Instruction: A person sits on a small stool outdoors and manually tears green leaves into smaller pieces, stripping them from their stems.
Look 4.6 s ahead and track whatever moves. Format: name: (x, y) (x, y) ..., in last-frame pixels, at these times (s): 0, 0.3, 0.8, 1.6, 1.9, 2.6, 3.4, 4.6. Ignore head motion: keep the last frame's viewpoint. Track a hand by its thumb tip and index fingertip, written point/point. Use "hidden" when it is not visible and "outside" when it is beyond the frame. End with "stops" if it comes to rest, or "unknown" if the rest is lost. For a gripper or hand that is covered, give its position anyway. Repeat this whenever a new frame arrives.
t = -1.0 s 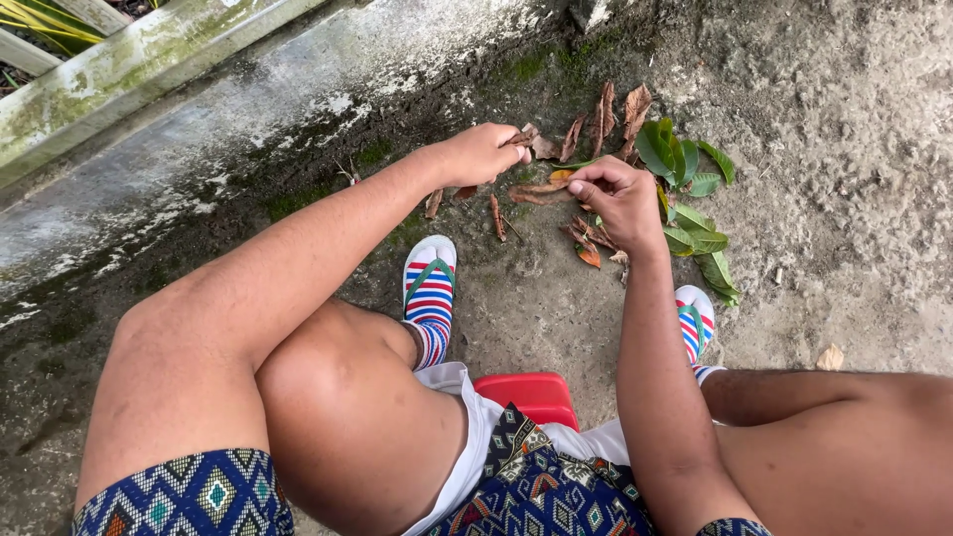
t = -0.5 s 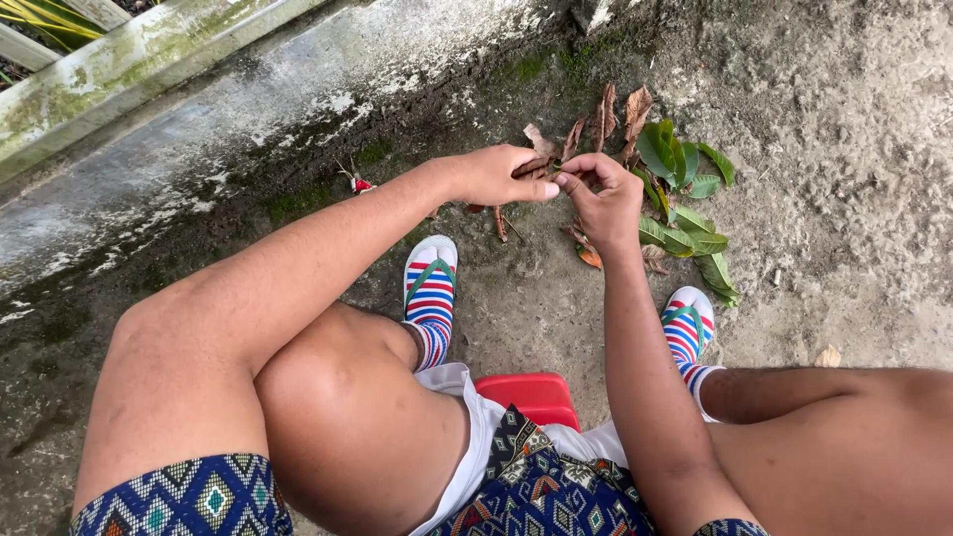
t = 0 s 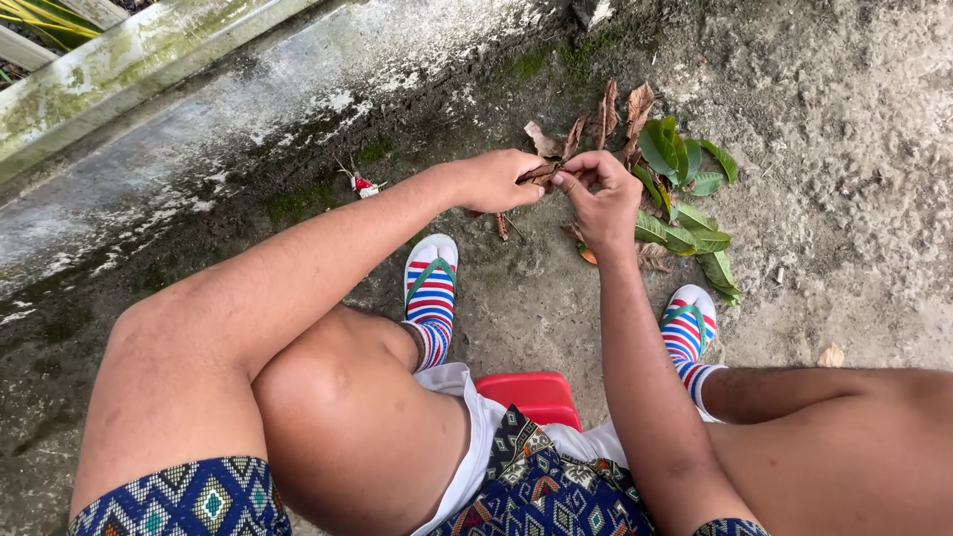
curled dry brown leaf: (543, 176) (540, 179) (533, 184) (535, 182) (541, 181) (559, 184) (645, 195) (686, 295)
left hand: (543, 197)/(526, 199) (536, 204)/(520, 202) (530, 209)/(506, 213) (528, 206)/(529, 218) (540, 201)/(534, 216) (556, 201)/(537, 209) (638, 209)/(643, 191) (792, 164)/(769, 158)
right hand: (552, 174)/(568, 165) (549, 176)/(560, 163) (537, 188)/(544, 172) (543, 181)/(549, 173) (550, 185)/(557, 175) (571, 185)/(575, 175) (675, 212)/(678, 206) (760, 287)/(768, 270)

